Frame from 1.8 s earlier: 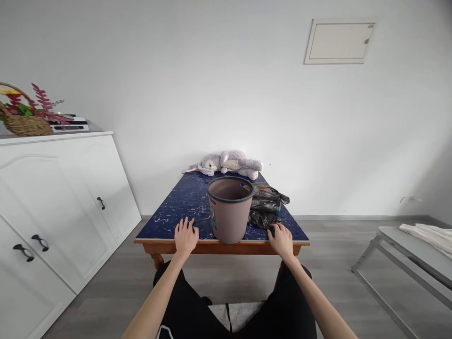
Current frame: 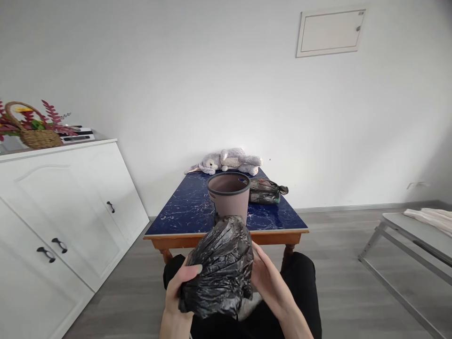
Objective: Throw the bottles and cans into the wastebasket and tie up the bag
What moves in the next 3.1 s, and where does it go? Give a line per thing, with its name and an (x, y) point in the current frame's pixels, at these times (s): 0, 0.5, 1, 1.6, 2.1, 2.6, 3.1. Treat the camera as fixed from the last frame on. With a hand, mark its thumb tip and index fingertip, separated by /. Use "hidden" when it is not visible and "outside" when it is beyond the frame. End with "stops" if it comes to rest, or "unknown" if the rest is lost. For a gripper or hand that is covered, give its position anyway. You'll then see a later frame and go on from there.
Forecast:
black plastic trash bag: (219, 268) (238, 256) (249, 247) (261, 247) (250, 254) (240, 255) (235, 275)
right hand: (258, 247)/(248, 242) (268, 249)/(269, 246) (250, 269)/(243, 270) (250, 283)/(236, 298) (249, 285)/(233, 301) (240, 287)/(228, 295) (257, 282)/(250, 259)

